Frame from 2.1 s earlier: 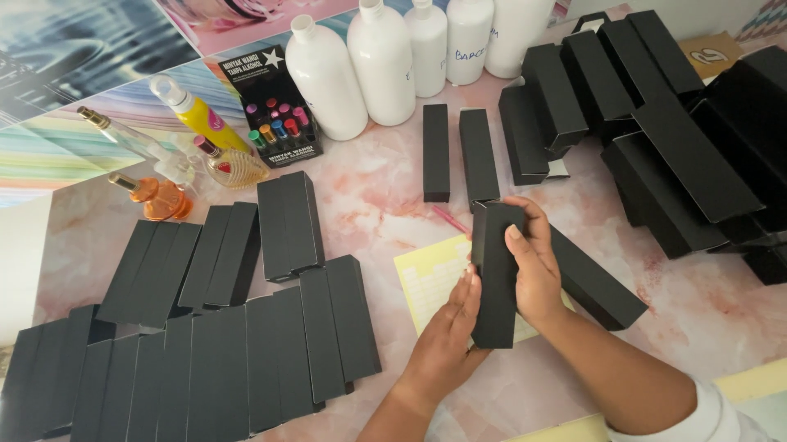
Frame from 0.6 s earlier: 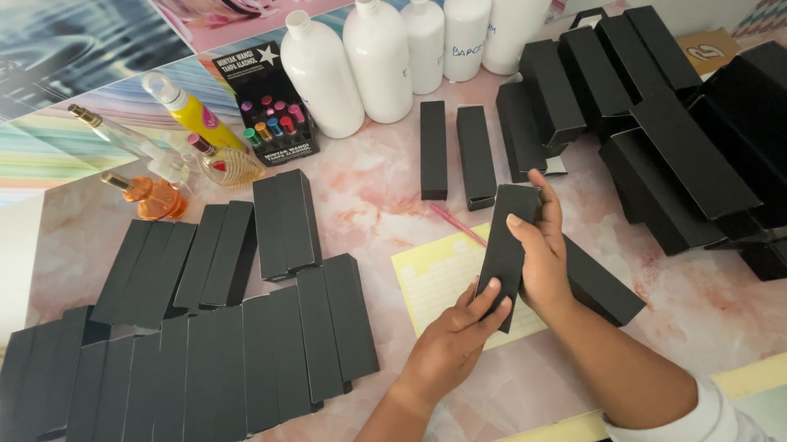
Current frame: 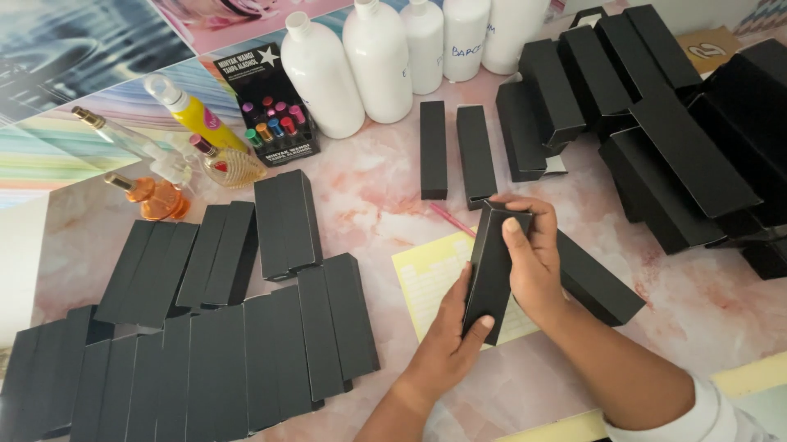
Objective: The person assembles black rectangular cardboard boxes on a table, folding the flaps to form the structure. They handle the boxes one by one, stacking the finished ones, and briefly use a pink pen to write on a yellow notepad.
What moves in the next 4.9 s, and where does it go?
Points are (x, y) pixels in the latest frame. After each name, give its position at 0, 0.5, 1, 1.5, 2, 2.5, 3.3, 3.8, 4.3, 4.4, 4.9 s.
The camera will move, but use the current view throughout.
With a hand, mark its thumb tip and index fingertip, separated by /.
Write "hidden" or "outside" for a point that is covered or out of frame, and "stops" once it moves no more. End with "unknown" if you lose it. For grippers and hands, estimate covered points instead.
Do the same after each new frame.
black rectangular cardboard box: (494, 270) (489, 273) (505, 275) (501, 268) (497, 287) (496, 292) (472, 254) (444, 267) (431, 266) (434, 263) (439, 257)
black rectangular cardboard box: (592, 274) (592, 274) (592, 274) (592, 274) (592, 274) (592, 274) (592, 274) (592, 274) (592, 274) (592, 274) (585, 254)
left hand: (487, 321)/(463, 269) (479, 320)/(465, 270) (503, 354)/(482, 279) (492, 332)/(506, 300) (521, 369)/(476, 276) (525, 396)/(469, 276) (500, 338)/(433, 272) (446, 292)/(426, 251) (448, 293)/(413, 258) stops
right hand: (511, 223)/(511, 213) (502, 226)/(493, 216) (536, 216)/(530, 209) (508, 216)/(507, 203) (516, 220)/(507, 216) (540, 234)/(499, 223) (478, 259)/(496, 205) (457, 291)/(456, 243) (495, 212)/(498, 254) (501, 209)/(505, 252) (575, 259)/(582, 197)

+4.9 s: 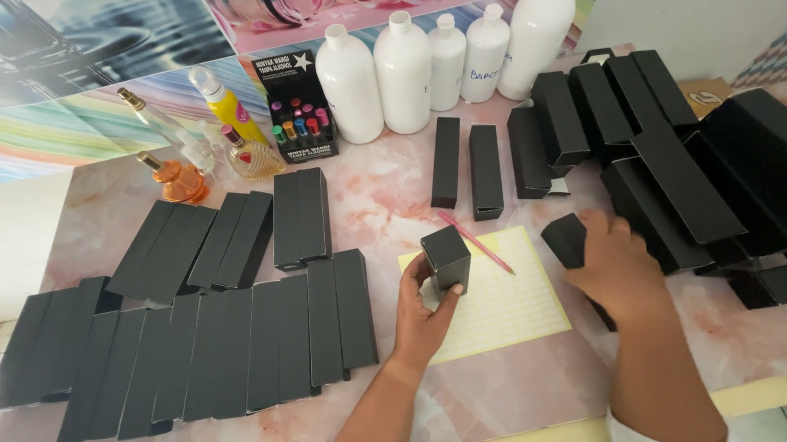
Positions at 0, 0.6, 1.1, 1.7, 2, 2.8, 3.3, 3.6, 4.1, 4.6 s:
black rectangular cardboard box: (448, 259) (452, 264) (453, 264) (464, 249) (471, 250) (467, 257) (467, 260) (463, 256) (473, 261) (476, 257)
black rectangular cardboard box: (587, 264) (584, 226) (582, 216) (588, 221) stops
left hand: (456, 290)/(426, 256) (459, 292)/(431, 257) (459, 293)/(432, 258) (464, 289)/(437, 248) (461, 291)/(436, 248) (485, 314)/(440, 240) (483, 312)/(437, 241) (467, 303)/(434, 239) (485, 340)/(452, 245) (478, 315)/(449, 242)
right hand: (576, 273)/(586, 216) (574, 220)/(577, 212) (562, 211)/(572, 201) (452, 261)/(477, 196) (456, 268)/(503, 197) (468, 258)/(488, 200) (471, 259)/(490, 201) (471, 259)/(494, 201) (484, 237)/(495, 200) (487, 237)/(499, 197)

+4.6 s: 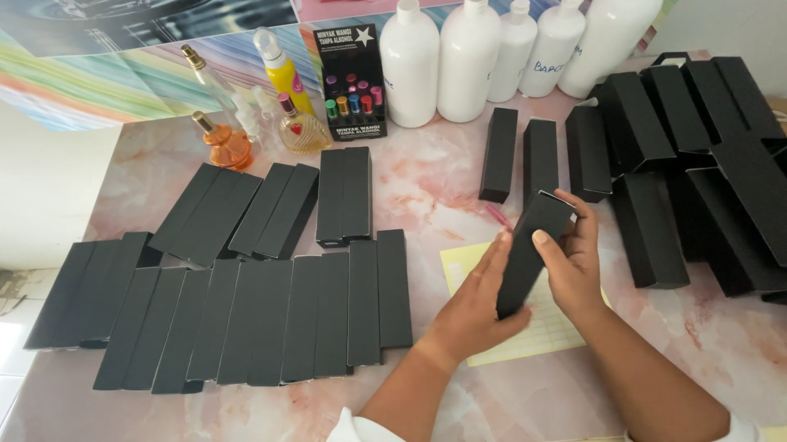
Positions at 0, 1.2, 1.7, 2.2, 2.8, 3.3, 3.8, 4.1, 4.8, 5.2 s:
black rectangular cardboard box: (532, 253) (546, 246) (550, 252) (557, 252) (565, 262) (550, 251) (552, 266) (551, 266) (559, 253) (540, 260)
left hand: (530, 313)/(509, 233) (508, 305)/(549, 274) (547, 334)/(554, 272) (539, 319)/(558, 273) (557, 342)/(551, 270) (531, 313)/(559, 278) (554, 343)/(544, 264) (555, 342)/(543, 261) (537, 308)/(514, 244) (533, 301)/(504, 236)
right hand: (544, 234)/(562, 193) (557, 213)/(575, 209) (597, 203)/(584, 193) (580, 210)/(590, 187) (596, 209)/(588, 199) (589, 205)/(582, 190) (574, 216)/(577, 203) (574, 214)/(576, 204) (593, 227)/(614, 208) (542, 288)/(595, 242)

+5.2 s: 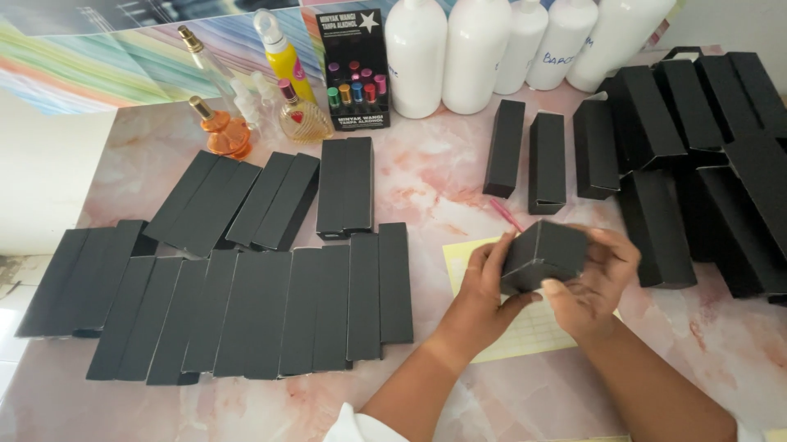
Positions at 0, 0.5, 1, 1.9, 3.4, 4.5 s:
right hand: (546, 286)/(602, 240) (535, 287)/(568, 234) (536, 286)/(564, 237) stops

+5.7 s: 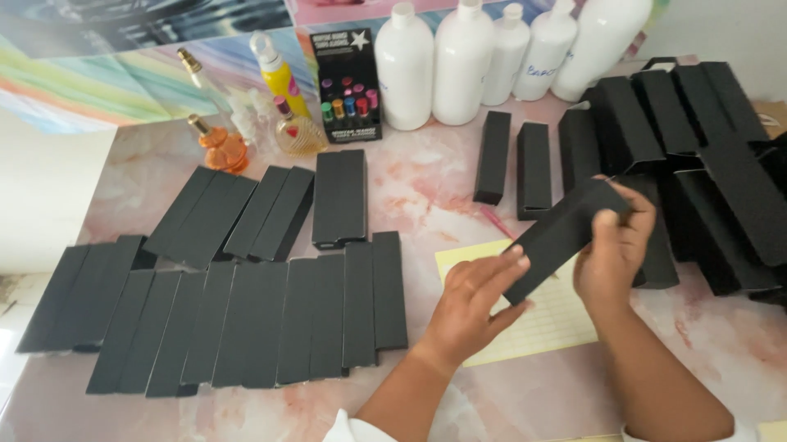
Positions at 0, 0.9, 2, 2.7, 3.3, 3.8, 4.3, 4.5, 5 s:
black rectangular cardboard box: (563, 238) (538, 252) (487, 239) (466, 233) stops
pink pen: (501, 227) (501, 227) (501, 227) (501, 227) (511, 244) (587, 208) (564, 232) stops
left hand: (529, 299)/(525, 264) (524, 311)/(531, 263) (491, 273)/(461, 231) (486, 268)/(435, 227) (552, 345)/(574, 331) (535, 334)/(553, 314) stops
right hand: (605, 209)/(616, 193) (562, 204)/(556, 190) (485, 269)/(487, 221) (477, 277)/(484, 210) (532, 273)/(551, 282) (540, 252)/(546, 248) (517, 241)/(535, 258) stops

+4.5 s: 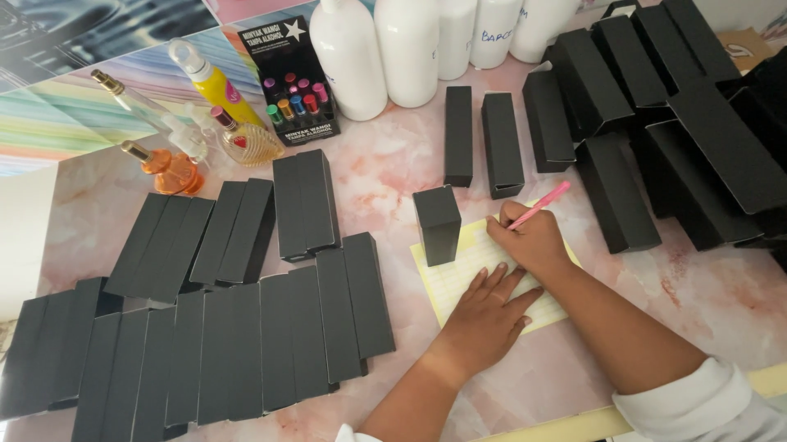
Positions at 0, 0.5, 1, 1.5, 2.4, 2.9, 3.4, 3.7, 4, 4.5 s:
pink pen: (536, 207) (537, 208) (537, 204) (537, 201) (543, 200) (570, 184) (524, 208) (526, 215) (533, 219) (533, 219)
left hand: (524, 318)/(541, 290) (524, 318)/(540, 291) (524, 318)/(540, 292) (524, 318)/(538, 291) (526, 318)/(539, 291) (517, 307)/(536, 304) (480, 259)/(391, 233) (467, 254)/(400, 223) (463, 252)/(402, 220) (464, 251)/(410, 218)
right hand: (493, 222)/(512, 237) (495, 222)/(514, 238) (502, 226)/(520, 237) (502, 224)/(518, 235) (510, 224)/(527, 231) (509, 206)/(534, 223) (534, 233)/(548, 225) (537, 232)/(551, 223) (503, 255)/(509, 236) (507, 259)/(510, 239)

